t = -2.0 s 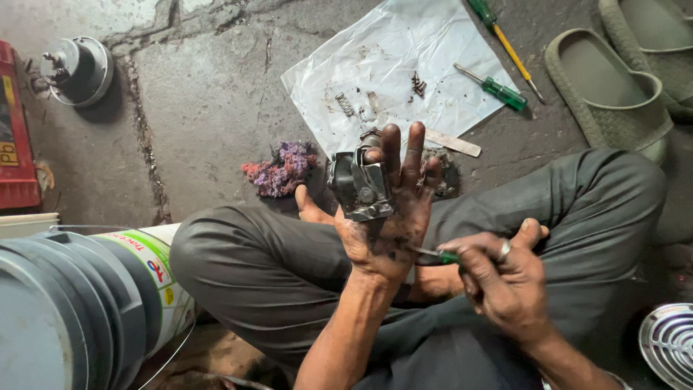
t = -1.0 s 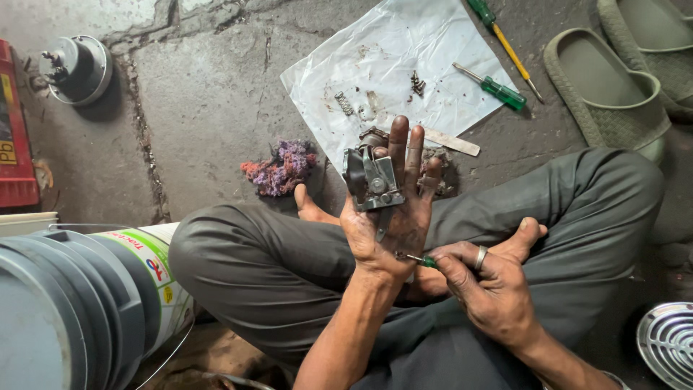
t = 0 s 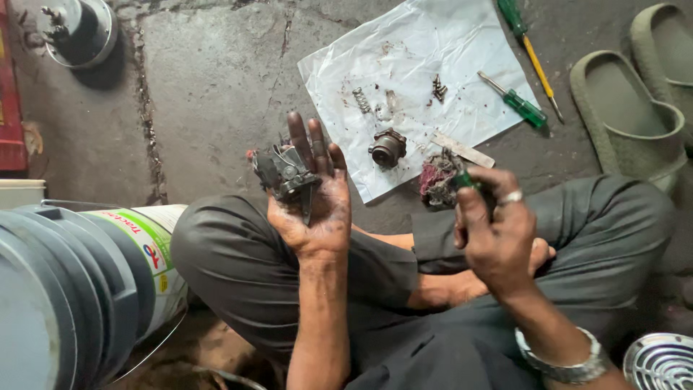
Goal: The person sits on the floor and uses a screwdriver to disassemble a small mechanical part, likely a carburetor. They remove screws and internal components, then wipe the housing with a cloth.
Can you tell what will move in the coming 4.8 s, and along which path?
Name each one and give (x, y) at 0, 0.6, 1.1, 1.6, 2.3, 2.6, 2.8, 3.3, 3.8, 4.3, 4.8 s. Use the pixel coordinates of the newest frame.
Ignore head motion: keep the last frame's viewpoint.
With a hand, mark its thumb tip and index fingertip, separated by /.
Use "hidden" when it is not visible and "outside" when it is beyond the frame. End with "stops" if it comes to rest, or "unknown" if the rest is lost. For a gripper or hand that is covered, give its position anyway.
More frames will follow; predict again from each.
dark metal pump housing with lever: (286, 173) (291, 174) (302, 174) (343, 188) (379, 198) (402, 193) (399, 191) (403, 187) (402, 185) (404, 197) (434, 202)
small green-handled screwdriver: (463, 179) (411, 197) (428, 204) (435, 239) (432, 230) (428, 227) (437, 224) (433, 228) (452, 220) (517, 167) (495, 147)
left hand: (265, 167)/(258, 140) (270, 166)/(283, 138) (290, 166)/(297, 143) (301, 177)/(350, 158) (347, 166)/(388, 165) (379, 157)/(414, 174) (373, 155)/(418, 160) (377, 155)/(427, 165) (365, 151)/(427, 175) (378, 151)/(421, 157) (400, 156)/(452, 178)
right hand: (465, 195)/(464, 182) (407, 197)/(411, 187) (433, 213)/(422, 199) (439, 245)/(442, 226) (432, 233)/(430, 215) (422, 232)/(422, 216) (431, 227)/(431, 211) (431, 225)/(434, 210) (442, 220)/(442, 205) (527, 182)/(531, 141) (527, 164)/(495, 148)

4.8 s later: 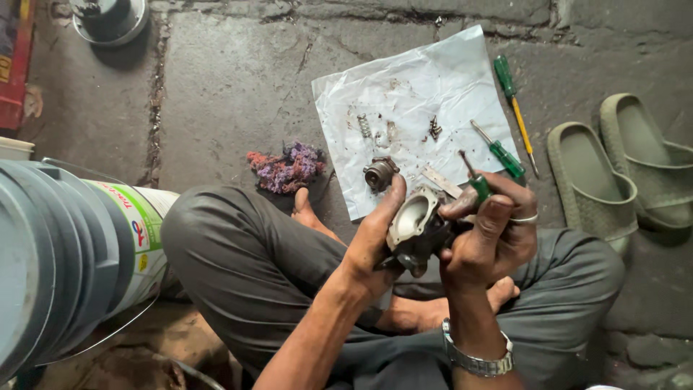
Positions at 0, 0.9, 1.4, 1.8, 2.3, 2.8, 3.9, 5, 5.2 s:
dark metal pump housing with lever: (418, 227) (404, 235) (394, 232) (415, 261) (427, 263) (446, 222) (431, 216) (424, 220) (429, 226)
small green-handled screwdriver: (479, 185) (459, 188) (452, 187) (477, 210) (468, 201) (492, 189) (485, 254) (469, 242) (471, 237)
left hand: (393, 181)/(437, 209) (361, 184)/(415, 201) (378, 187)/(405, 205) (399, 195)/(406, 235) (392, 197)/(423, 211) (470, 254)/(431, 177) (434, 244)/(418, 188) (426, 254)/(420, 190) (429, 252)/(425, 194)
right hand: (505, 203)/(479, 187) (479, 198)/(463, 189) (455, 203)/(459, 186) (480, 216)/(491, 205) (488, 205)/(474, 199) (508, 197)/(496, 191) (488, 256)/(496, 242) (469, 255)/(471, 232) (479, 253)/(471, 228)

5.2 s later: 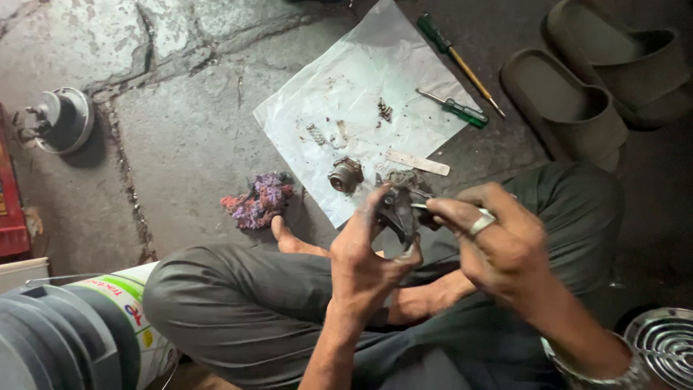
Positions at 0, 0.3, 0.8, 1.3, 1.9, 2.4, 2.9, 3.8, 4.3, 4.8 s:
dark metal pump housing with lever: (402, 211) (401, 210) (406, 219) (392, 215) (397, 216) (403, 222) (408, 223) (414, 223) (418, 229) (423, 231)
small green-handled screwdriver: (442, 210) (443, 216) (443, 211) (437, 227) (438, 220) (443, 212) (432, 209) (429, 209) (437, 208) (442, 212)
left hand: (413, 236)/(386, 183) (410, 238)/(384, 184) (405, 251)/(390, 190) (397, 243)/(378, 186) (402, 243)/(383, 187) (403, 244)/(386, 192) (409, 247)/(393, 191) (412, 251)/(398, 193) (428, 259)/(397, 191) (442, 266)/(406, 192)
right hand: (459, 222)/(435, 203) (448, 222)/(438, 203) (467, 223)/(428, 199) (449, 226)/(433, 215) (442, 217)/(439, 203) (440, 219)/(441, 204) (440, 212)/(435, 196) (438, 214)/(427, 200) (447, 209)/(441, 192) (456, 217)/(443, 198)

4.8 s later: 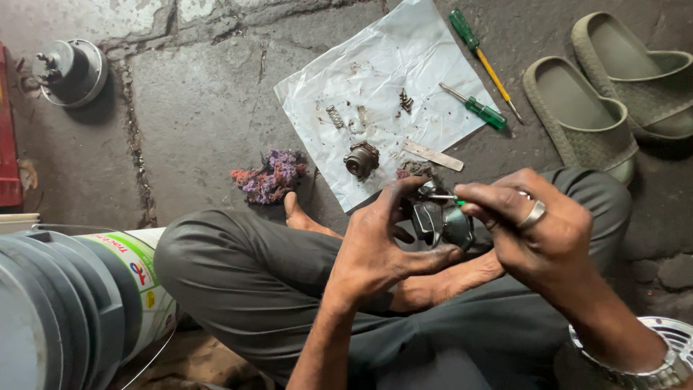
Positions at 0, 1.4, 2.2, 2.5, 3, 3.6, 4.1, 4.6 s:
dark metal pump housing with lever: (439, 219) (444, 229) (446, 222) (441, 218) (427, 212) (431, 216) (426, 217) (428, 231)
small green-handled screwdriver: (461, 200) (467, 207) (474, 207) (482, 209) (474, 235) (484, 230) (502, 217) (482, 238)
left hand: (455, 254)/(424, 180) (457, 269)/(433, 191) (466, 267)/(438, 184) (468, 262)/(435, 182) (447, 230)/(419, 173) (454, 239)/(426, 177) (451, 230)/(419, 180) (417, 238)/(431, 193)
right hand: (473, 207)/(466, 186) (487, 210)/(469, 193) (485, 211)/(483, 191) (490, 207)/(490, 191) (462, 236)/(466, 217) (461, 229)/(466, 219) (479, 204)/(482, 199) (489, 244)/(492, 231)

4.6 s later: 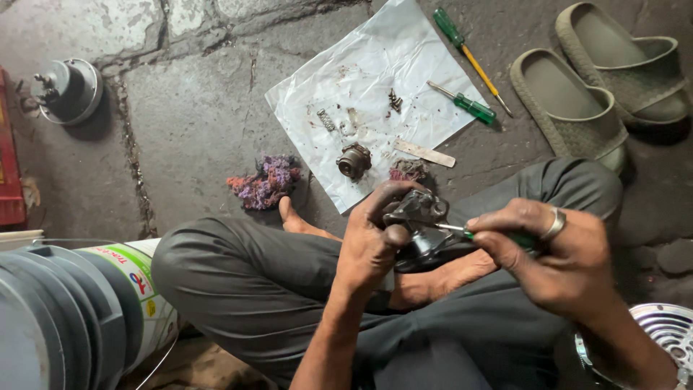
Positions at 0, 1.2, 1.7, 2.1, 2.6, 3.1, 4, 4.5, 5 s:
dark metal pump housing with lever: (419, 227) (406, 234) (407, 233) (408, 232) (411, 232) (416, 231) (407, 214) (363, 198) (395, 205)
small green-handled screwdriver: (473, 232) (443, 249) (441, 243) (444, 244) (434, 243) (448, 240) (452, 218) (456, 153) (458, 156)
left hand: (407, 235)/(423, 190) (349, 210)/(418, 205) (352, 208)/(419, 202) (350, 202)/(420, 201) (364, 201)/(426, 205) (368, 197)/(423, 203) (363, 185)/(413, 186) (323, 176)/(376, 184) (376, 187)/(404, 187)
right hand: (481, 238)/(483, 224) (436, 266)/(439, 241) (446, 253)/(445, 230) (443, 256)/(443, 237) (456, 255)/(433, 235) (452, 250)/(450, 232) (465, 216)/(458, 207) (441, 152)/(444, 142) (400, 226)/(392, 165)

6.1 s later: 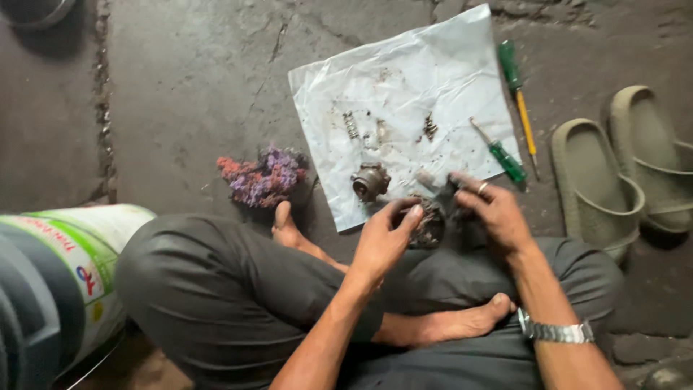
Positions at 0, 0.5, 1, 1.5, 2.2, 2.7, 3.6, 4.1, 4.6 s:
dark metal pump housing with lever: (463, 208) (441, 211) (463, 160) (470, 166) (442, 218) (430, 210) (385, 215) stops
small green-handled screwdriver: (483, 210) (483, 210) hidden hidden hidden (469, 200) (430, 249) stops
left hand: (417, 210)/(416, 202) (425, 221)/(419, 196) (420, 218)/(417, 208) (428, 218)/(424, 213) (425, 204)/(436, 199) (407, 195)/(435, 192) (371, 197)/(406, 197) (370, 196)/(400, 198) (373, 199)/(398, 199)
right hand: (453, 188)/(446, 171) (472, 199)/(437, 207) (450, 172)/(466, 126) (456, 174)/(470, 141) (458, 222)/(473, 162) (462, 194)/(469, 179) (433, 244)/(430, 222) (424, 247)/(427, 225) (424, 247)/(424, 221)

